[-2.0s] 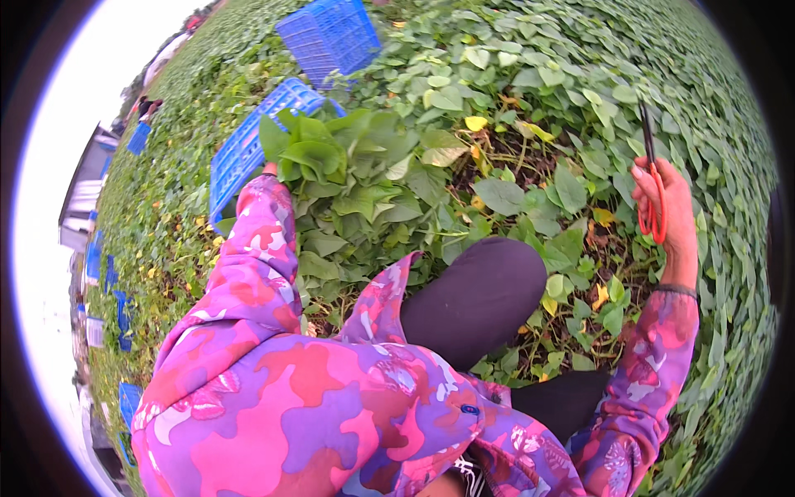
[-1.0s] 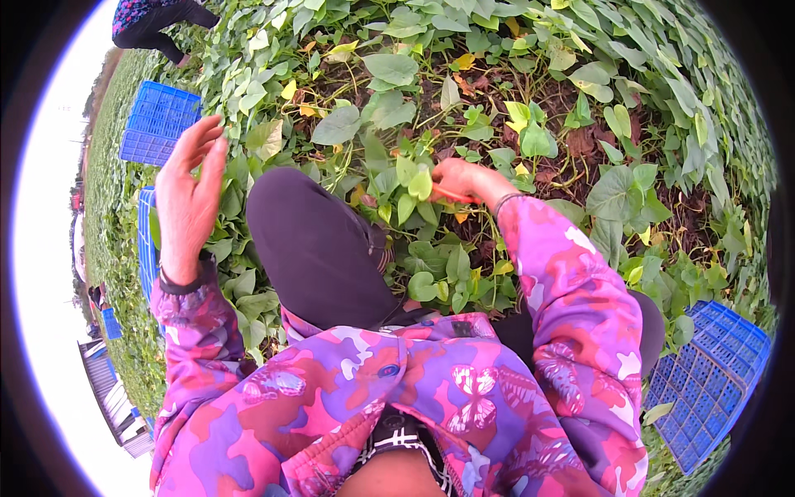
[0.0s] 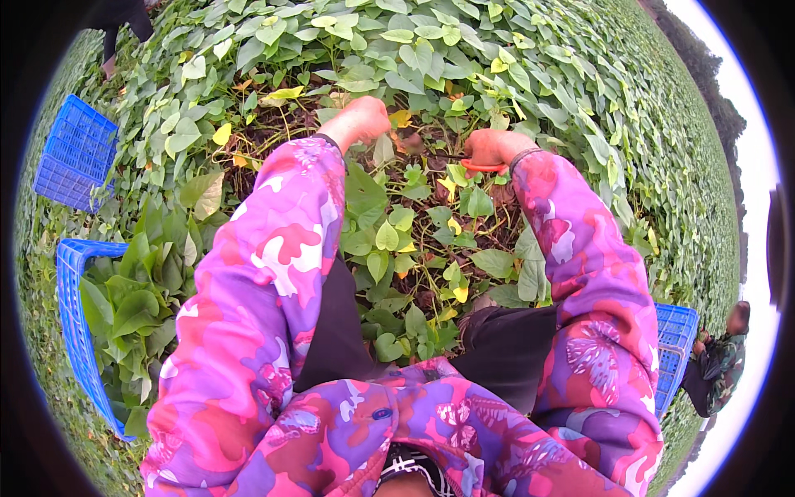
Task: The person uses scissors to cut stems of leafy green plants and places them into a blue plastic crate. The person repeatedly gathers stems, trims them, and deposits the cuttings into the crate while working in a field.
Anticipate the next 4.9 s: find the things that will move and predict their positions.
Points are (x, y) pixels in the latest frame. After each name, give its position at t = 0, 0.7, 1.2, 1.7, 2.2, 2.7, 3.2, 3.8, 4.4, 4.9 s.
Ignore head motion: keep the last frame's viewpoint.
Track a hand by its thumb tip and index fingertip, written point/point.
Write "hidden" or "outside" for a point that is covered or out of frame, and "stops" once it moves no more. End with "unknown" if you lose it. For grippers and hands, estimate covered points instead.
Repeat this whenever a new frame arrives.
orange-handled scissors: (479, 166) (492, 182) (448, 134) (429, 117) (415, 117) (396, 111) (401, 115) (345, 158) (391, 151) (405, 115)
bunch of cut leafy stems: hidden hidden hidden (342, 90) (340, 93) (341, 79) (322, 74) (150, 72) (389, 53) (329, 91)
left hand: (384, 125)/(381, 128) (425, 126)/(431, 128) (377, 66)/(385, 58) (350, 85)/(355, 80) (343, 78)/(349, 65) (351, 69)/(342, 66) (331, 79)/(308, 68) (164, 63)/(154, 60) (393, 51)/(394, 40) (320, 79)/(341, 71)
right hand: (468, 172)/(479, 164) (481, 176)/(487, 177) (446, 133)/(438, 138) (421, 104)/(416, 112) (416, 99)/(408, 114) (399, 91)/(381, 108) (397, 100)/(392, 112) (340, 149)/(342, 154) (385, 142)/(382, 148) (400, 108)/(392, 119)

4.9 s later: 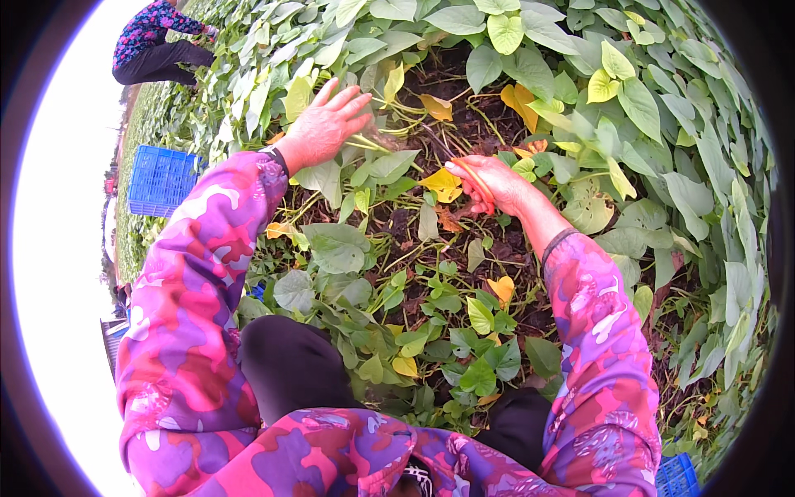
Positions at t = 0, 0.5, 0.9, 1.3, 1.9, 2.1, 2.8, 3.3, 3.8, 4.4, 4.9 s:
orange-handled scissors: (462, 169) (456, 165) (441, 164) (449, 164) (511, 91) (484, 109) (472, 112) (446, 137) (436, 161) (666, 97) (561, 173)
bunch of cut leafy stems: (354, 147) (351, 154) (356, 152) (359, 145) (446, 36) (453, 58) (355, 118) (253, 193) (384, 180) (315, 104) (519, 79)
left hand: (340, 134)/(368, 115) (340, 160)/(355, 123) (349, 162)/(357, 128) (346, 152)/(352, 136) (453, 10)/outside (462, 50)/(467, 25) (344, 111)/(344, 94) (261, 187)/(266, 139) (404, 188)/(405, 160) (327, 74)/(337, 85) (542, 79)/(537, 76)
right hand: (447, 165)/(451, 170) (437, 163)/(446, 162) (422, 159)/(434, 160) (433, 162)/(440, 160) (497, 68)/(504, 65) (471, 99)/(478, 96) (482, 85)/(447, 110) (431, 138)/(428, 143) (418, 163)/(417, 160) (641, 90)/(665, 104) (534, 179)/(551, 148)

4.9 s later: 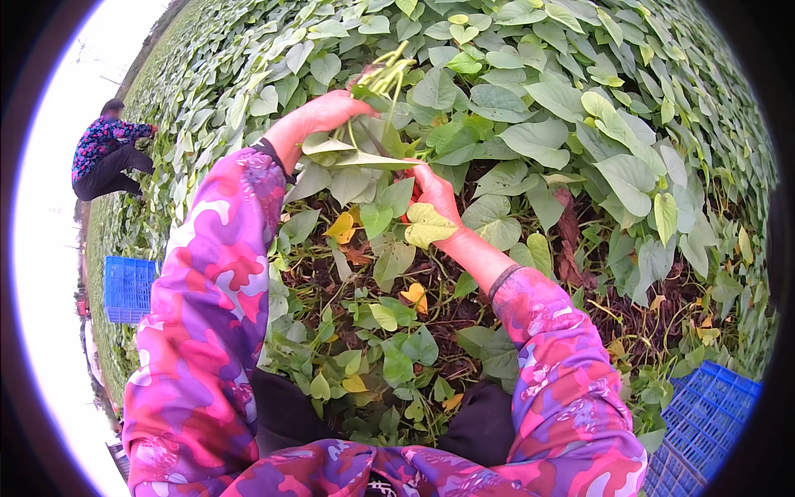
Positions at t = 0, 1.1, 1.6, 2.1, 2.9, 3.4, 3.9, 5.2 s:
orange-handled scissors: (416, 180) (466, 176) (454, 171) (456, 185) (585, 286) (547, 252) (558, 278) (546, 278)
bunch of cut leafy stems: (360, 124) (318, 118) (319, 140) (304, 234) (423, 218) (522, 179) (477, 158) (397, 257)
left hand: (374, 116)/(377, 115) (337, 104)/(338, 114) (332, 142)/(345, 132) (300, 242)/(315, 216) (417, 243)/(449, 213) (516, 206)/(575, 213) (449, 155)/(514, 148) (391, 290)/(423, 274)
right hand: (396, 195)/(400, 165) (471, 147)/(453, 174) (454, 139)/(438, 158) (421, 206)/(432, 173) (588, 265)/(584, 264) (547, 240)/(553, 222) (542, 282)/(539, 272) (549, 270)/(530, 266)

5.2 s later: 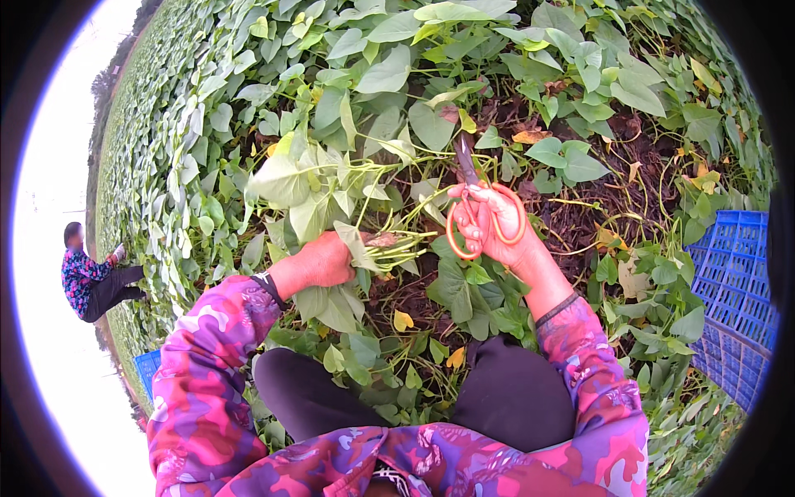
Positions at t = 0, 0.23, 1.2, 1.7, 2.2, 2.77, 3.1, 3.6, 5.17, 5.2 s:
orange-handled scissors: (476, 196) (468, 214) (456, 202) (506, 127) (473, 171) (428, 180) (401, 177) (379, 199) (544, 15) (554, 19)
bunch of cut leafy stems: (342, 242) (346, 246) (341, 199) (198, 137) (418, 79) (296, 127) (278, 178) (270, 256) (305, 332) (310, 331)
left hand: (349, 273)/(373, 247) (344, 279)/(365, 243) (334, 208)/(349, 179) (191, 137)/(201, 93) (415, 78)/(436, 38) (284, 134)/(291, 86) (276, 193)/(274, 135) (273, 264)/(242, 221) (288, 359)/(291, 324) (291, 355)/(296, 324)
right hand: (472, 187)/(454, 193) (465, 204)/(446, 213) (440, 194)/(444, 207) (494, 101)/(493, 115) (460, 150)/(461, 159) (430, 155)/(398, 176) (402, 150)/(367, 176) (361, 205)/(363, 201) (521, 38)/(548, 14) (534, 35)/(562, 14)

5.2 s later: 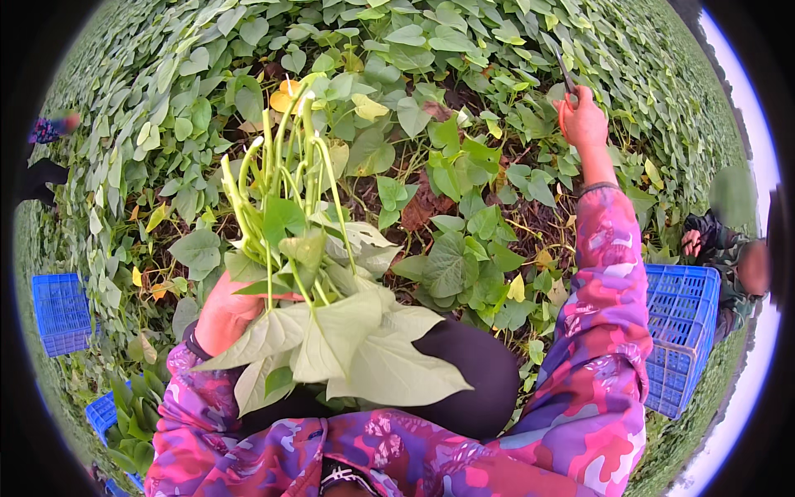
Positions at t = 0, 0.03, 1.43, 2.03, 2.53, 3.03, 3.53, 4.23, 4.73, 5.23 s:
orange-handled scissors: (568, 93) (570, 97) (488, 262) (498, 260) (472, 246) (358, 217) (88, 271) (171, 213) (97, 431) (121, 463)
bunch of cut leafy stems: (304, 267) (312, 261) (411, 232) (387, 266) (367, 278) (241, 360) (193, 380) (149, 459) outside outside
left hand: (278, 296)/(284, 256) (280, 292)/(288, 258) (366, 243)/(371, 228) (345, 247)/(352, 229) (326, 259)/(334, 234) (246, 330)/(251, 287) (224, 394)/(182, 318) (180, 438)/(151, 402) outside/(164, 476) (178, 488)/(154, 468)
right hand: (545, 100)/(569, 94) (550, 101)/(576, 97) (475, 278)/(481, 246) (489, 266)/(491, 270) (456, 252)/(463, 242) (326, 259)/(333, 174) (146, 320)/(115, 230) (198, 229)/(189, 211) (100, 420)/(91, 410) outside/(113, 462)

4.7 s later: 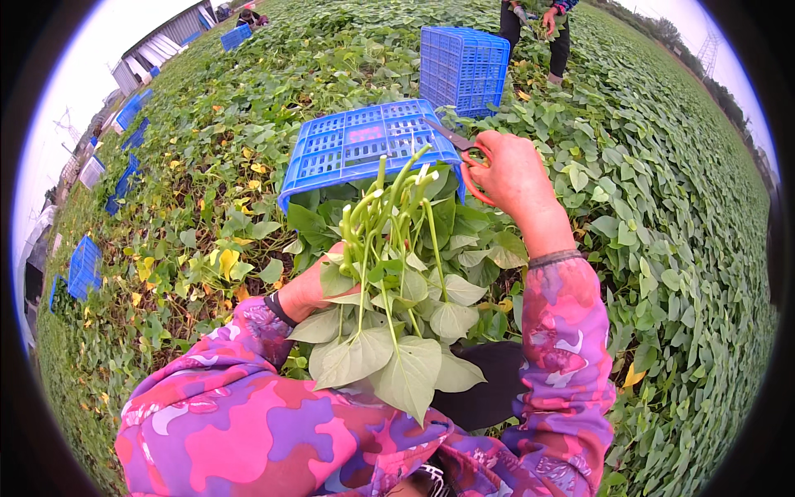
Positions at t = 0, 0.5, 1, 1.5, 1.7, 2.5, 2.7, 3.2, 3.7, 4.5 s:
orange-handled scissors: (463, 152) (405, 156) (405, 156) (405, 156) (405, 156) (405, 156) (405, 156) (405, 156) (400, 156) (505, 183)
bunch of cut leafy stems: (385, 280) (379, 257) (441, 301) (381, 280) (355, 251) (352, 235) (341, 242) (350, 244) stops
left hand: (379, 288)/(398, 242) (392, 269)/(405, 227) (380, 240)/(380, 216) (387, 250)/(388, 224) (376, 275)/(379, 253) (378, 279)/(373, 264) (379, 276)/(375, 262) (345, 240)/(349, 233) (372, 181)/(364, 155) (377, 175)/(378, 150)
right hand: (475, 167)/(485, 156) (419, 219)/(437, 164) (448, 280)/(464, 247) (374, 273)/(364, 257) (351, 235)/(342, 235) (326, 206)/(335, 178) (328, 252)/(326, 222) (343, 230)/(338, 198) (387, 173)/(391, 162) (501, 189)/(510, 188)

